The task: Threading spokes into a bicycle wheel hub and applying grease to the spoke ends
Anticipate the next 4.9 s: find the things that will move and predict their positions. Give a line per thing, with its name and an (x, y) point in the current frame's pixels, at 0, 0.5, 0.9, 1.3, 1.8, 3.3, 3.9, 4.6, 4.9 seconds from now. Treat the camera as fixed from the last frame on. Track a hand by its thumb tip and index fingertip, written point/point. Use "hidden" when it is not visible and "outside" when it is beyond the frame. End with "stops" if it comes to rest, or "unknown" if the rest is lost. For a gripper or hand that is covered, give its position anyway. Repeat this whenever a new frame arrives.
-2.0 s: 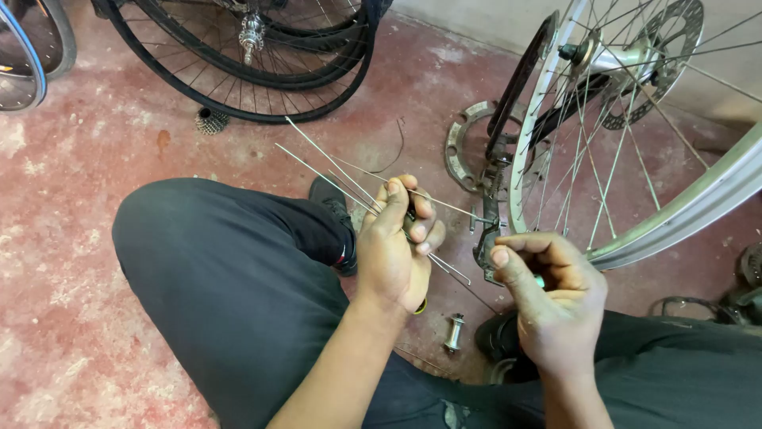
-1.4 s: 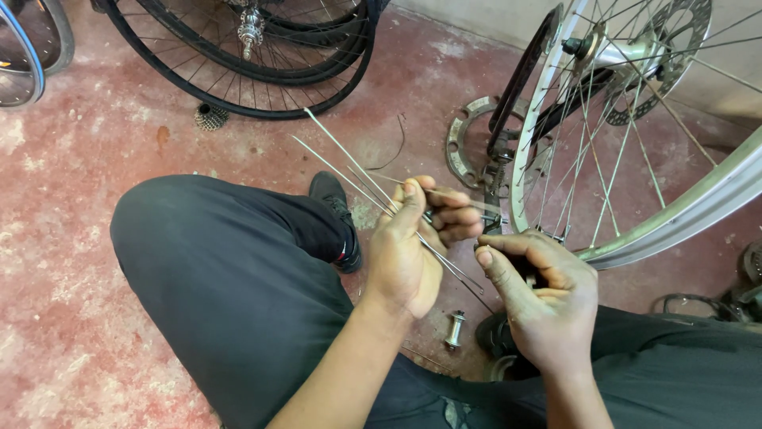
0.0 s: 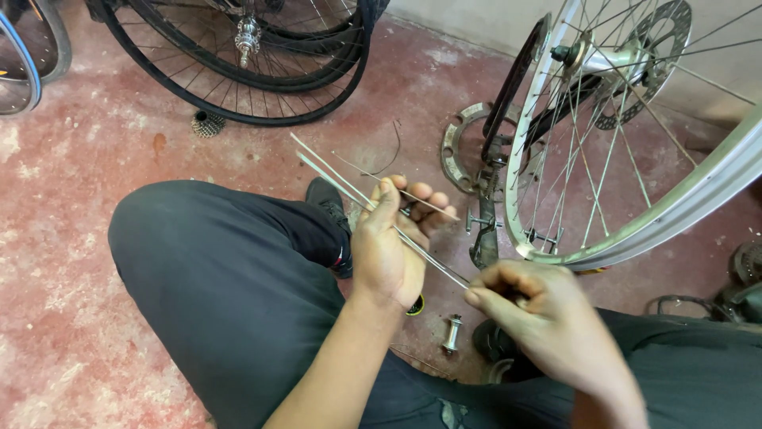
bunch of metal spokes: (379, 210) (371, 216) (378, 190) (394, 196) (454, 203) (482, 225) (481, 229) (486, 232) (482, 228)
ring-shaped spoke wrench: hidden hidden hidden hidden (595, 316) (627, 321) (617, 317) hidden hidden
single silver spoke: hidden (561, 224) (550, 229) (537, 233) (515, 241) (509, 272) stops
left hand: (382, 182)/(398, 182) (354, 174)/(365, 177) (380, 174)/(421, 182) (435, 218)/(446, 234) (482, 248)/(471, 258) (494, 276)/(487, 275) (495, 280)/(483, 279) stops
right hand: (481, 297)/(483, 304) (650, 329)/(635, 325) (452, 283)/(447, 287) (424, 284)/(421, 290) (549, 285)/(560, 268) (584, 291)/(588, 275) (571, 287)/(579, 281) (577, 280)/(581, 291) (590, 281)/(579, 283)

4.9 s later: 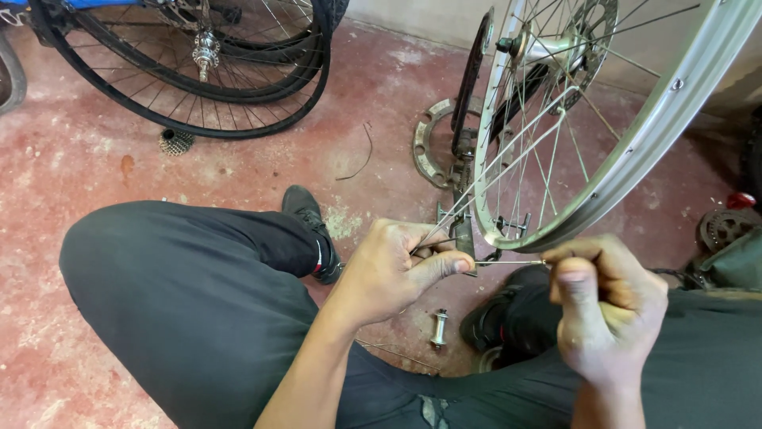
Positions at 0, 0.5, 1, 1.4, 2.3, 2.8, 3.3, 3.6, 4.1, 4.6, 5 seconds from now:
bunch of metal spokes: (446, 218) (450, 223) (451, 220) (448, 223) (450, 225) (449, 229) (387, 201) (392, 221) (400, 231) (428, 231) (416, 224)
single silver spoke: (476, 263) (478, 267) (478, 267) (475, 268) (477, 268) (474, 270) (427, 244) (420, 257) (412, 264) (441, 279) (436, 277)
left hand: (466, 266)/(456, 270) (466, 272)/(461, 269) (466, 272)/(458, 269) (463, 273)/(456, 271) (462, 273)/(458, 273) (463, 274)/(459, 274) (392, 184)/(412, 203) (385, 189)/(404, 212) (391, 194)/(411, 225) (436, 212)/(448, 255) (428, 216)/(438, 256)
right hand: (553, 258)/(545, 261) (529, 255)/(549, 280) (523, 255)/(549, 281) (528, 260)/(542, 276) (518, 264)/(541, 280) (520, 258)/(535, 283) (481, 260)/(478, 249) (442, 281)/(453, 274) (461, 274)/(463, 254) (459, 263)/(462, 254) (462, 268)/(465, 249)

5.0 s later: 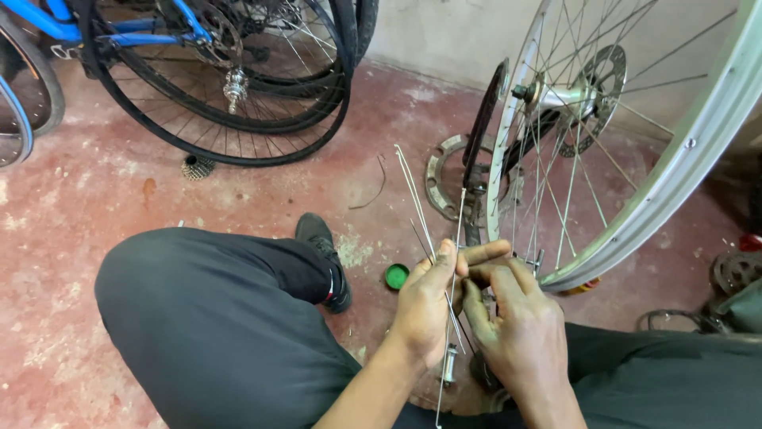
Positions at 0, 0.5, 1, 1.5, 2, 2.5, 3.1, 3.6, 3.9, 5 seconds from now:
bunch of metal spokes: (433, 253) (421, 251) (429, 231) (470, 250) (473, 247) (460, 242) (466, 243) stops
single silver spoke: (451, 304) (445, 286) hidden hidden hidden hidden hidden hidden hidden hidden
left hand: (444, 245)/(454, 284) (432, 238)/(453, 257) (439, 243)/(453, 261) (500, 276)/(471, 272) (501, 298)/(474, 290) (479, 274)/(445, 290) (480, 281)/(432, 295) stops
right hand: (475, 297)/(479, 278) (519, 301)/(512, 290) (514, 288)/(500, 279) (537, 286)/(529, 278) (524, 287)/(520, 282) (548, 290)/(549, 278) (521, 292)/(515, 278) (523, 292)/(518, 282) (519, 292)/(512, 282) (522, 284)/(514, 277)

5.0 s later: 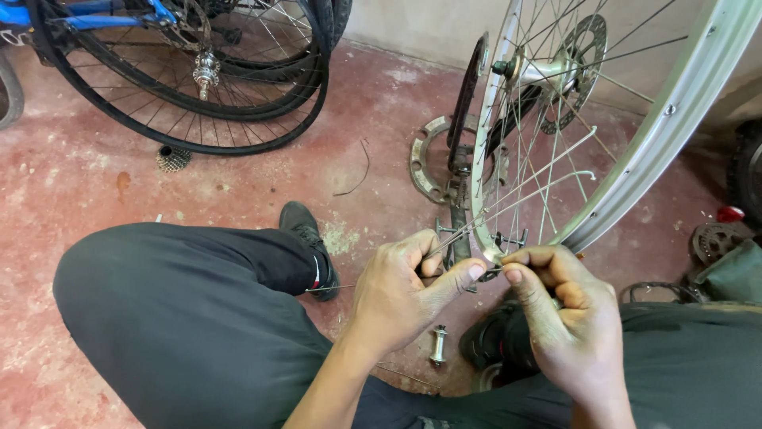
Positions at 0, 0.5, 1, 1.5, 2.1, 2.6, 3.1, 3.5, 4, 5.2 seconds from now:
ring-shaped spoke wrench: (555, 304) (552, 306) hidden hidden hidden hidden hidden hidden hidden (483, 283)
left hand: (476, 271)/(422, 285) (476, 274)/(419, 287) (477, 274)/(419, 286) (478, 281)/(422, 288) (478, 281)/(429, 287) (477, 278)/(423, 285) (479, 281)/(432, 288) (480, 282)/(428, 289) (479, 278)/(426, 288) (459, 267)/(465, 254)
right hand: (515, 274)/(507, 267) (509, 276)/(505, 277) (530, 261)/(511, 285) (515, 273)/(512, 284) (509, 272)/(512, 289) (507, 266)/(510, 296) (511, 271)/(512, 289) (501, 271)/(506, 291) (505, 271)/(507, 288) (488, 268)/(473, 218)

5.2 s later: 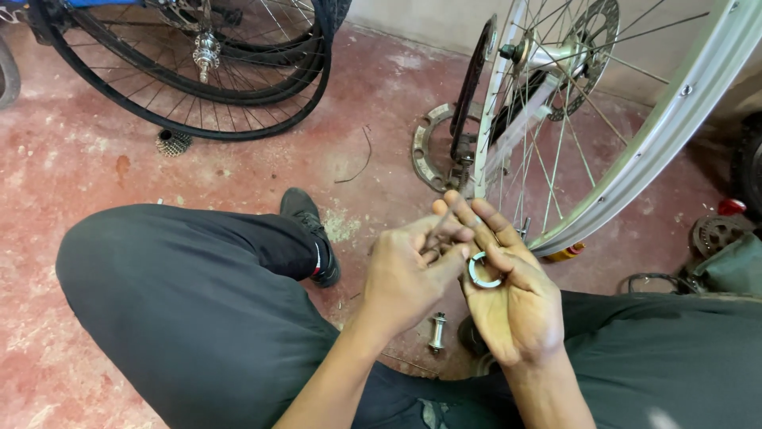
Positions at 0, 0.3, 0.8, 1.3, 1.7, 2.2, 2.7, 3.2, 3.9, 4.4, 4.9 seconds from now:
bunch of metal spokes: (450, 219) (465, 230) (470, 255) (470, 259) (467, 242) (431, 213) (432, 212) (424, 205) (450, 214) (428, 213) (405, 212)
ring-shaped spoke wrench: (486, 269) (490, 277) (486, 286) (482, 286) (483, 285) (475, 281) (475, 280) (482, 268) (492, 248) hidden hidden
single silver spoke: hidden hidden hidden hidden hidden hidden hidden hidden hidden (533, 197) (625, 237)
left hand: (461, 254)/(468, 241) (465, 263)/(471, 243) (454, 279)/(468, 263) (444, 278)/(453, 263) (471, 262)/(467, 255) (455, 244)/(459, 237) (459, 245)/(463, 229) (428, 207)/(458, 227) (452, 228)/(460, 254) (440, 218)/(452, 245) (411, 203)/(445, 219)
right hand: (491, 254)/(476, 204) (505, 236)/(473, 203) (518, 228)/(465, 210) (511, 223)/(455, 211) (494, 237)/(472, 227) (479, 236)/(470, 244) (475, 231)/(472, 242) (471, 249)/(466, 237) (460, 214)/(463, 213) (497, 209)/(495, 210) (686, 249)/(662, 235)

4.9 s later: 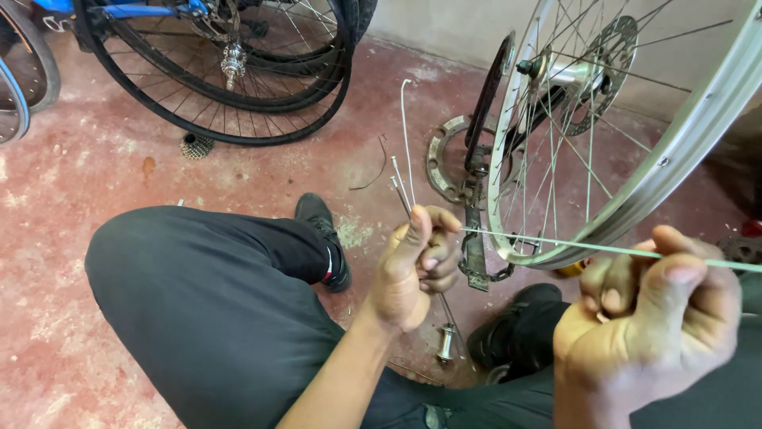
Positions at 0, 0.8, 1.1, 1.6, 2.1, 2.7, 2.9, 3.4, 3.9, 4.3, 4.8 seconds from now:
bunch of metal spokes: (413, 220) (387, 218) (392, 205) (417, 211) (434, 226) (434, 237) (433, 243) stops
single silver spoke: (631, 251) (442, 291) (419, 261) hidden hidden (410, 267) stops
left hand: (420, 213)/(453, 229) (407, 199)/(426, 211) (417, 197)/(436, 192) (446, 236)/(465, 223) (451, 259)/(473, 246) (446, 268)/(471, 253) (446, 271)/(470, 256) (452, 270)/(474, 260) (458, 270)/(477, 260) stops
right hand: (691, 266)/(668, 251) (448, 271)/(439, 265) (430, 282)/(411, 267) (472, 270)/(479, 256) (514, 249)/(512, 234) (498, 256)/(493, 244) (496, 254)/(494, 262) (506, 240)/(504, 281) (500, 240)/(491, 278) stops

